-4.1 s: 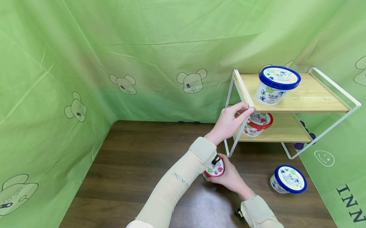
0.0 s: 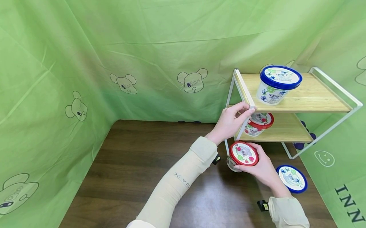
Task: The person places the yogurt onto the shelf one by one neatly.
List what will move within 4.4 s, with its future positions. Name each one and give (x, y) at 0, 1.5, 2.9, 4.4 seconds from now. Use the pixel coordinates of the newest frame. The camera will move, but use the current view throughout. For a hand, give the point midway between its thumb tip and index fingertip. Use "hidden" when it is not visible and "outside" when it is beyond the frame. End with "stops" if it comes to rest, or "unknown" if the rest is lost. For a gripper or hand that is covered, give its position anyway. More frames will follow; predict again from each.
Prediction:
red-lidded strawberry yogurt tub: (242, 156) (254, 153) (273, 148) (291, 140)
right hand: (248, 155) (261, 151) (282, 146) (301, 138)

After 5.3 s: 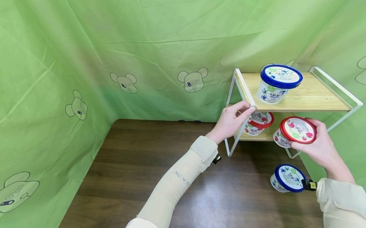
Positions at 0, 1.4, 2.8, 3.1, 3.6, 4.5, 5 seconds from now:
red-lidded strawberry yogurt tub: (295, 133) (294, 124) (289, 124) stops
right hand: (305, 131) (303, 118) (300, 114) (302, 114) (303, 113) (308, 111) (310, 117)

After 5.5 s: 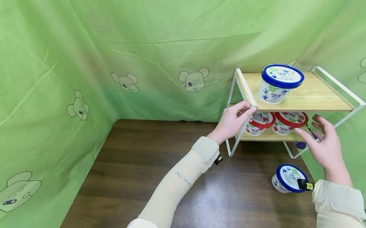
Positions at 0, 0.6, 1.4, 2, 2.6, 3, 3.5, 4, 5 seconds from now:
right hand: (315, 122) (316, 130) (312, 144) (308, 155) (306, 159) (304, 163) (298, 168) (297, 172) (298, 176)

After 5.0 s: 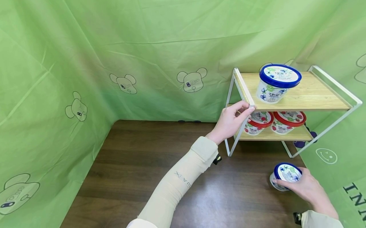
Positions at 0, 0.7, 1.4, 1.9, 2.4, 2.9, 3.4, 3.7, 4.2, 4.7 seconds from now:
blue-lidded blueberry yogurt tub: (287, 177) (288, 174) (292, 168) (295, 163) (301, 158) (304, 152) (308, 148) (312, 146) (317, 142) (322, 139)
right hand: (297, 176) (299, 171) (303, 167) (309, 162) (313, 157) (315, 151) (319, 147) (324, 144) (328, 139) (335, 135)

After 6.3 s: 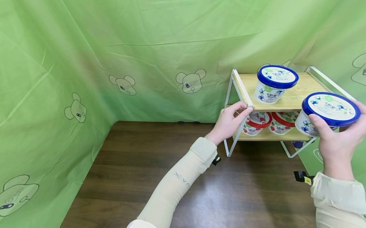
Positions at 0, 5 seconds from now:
blue-lidded blueberry yogurt tub: (327, 115) (320, 84)
right hand: (337, 107) (340, 75)

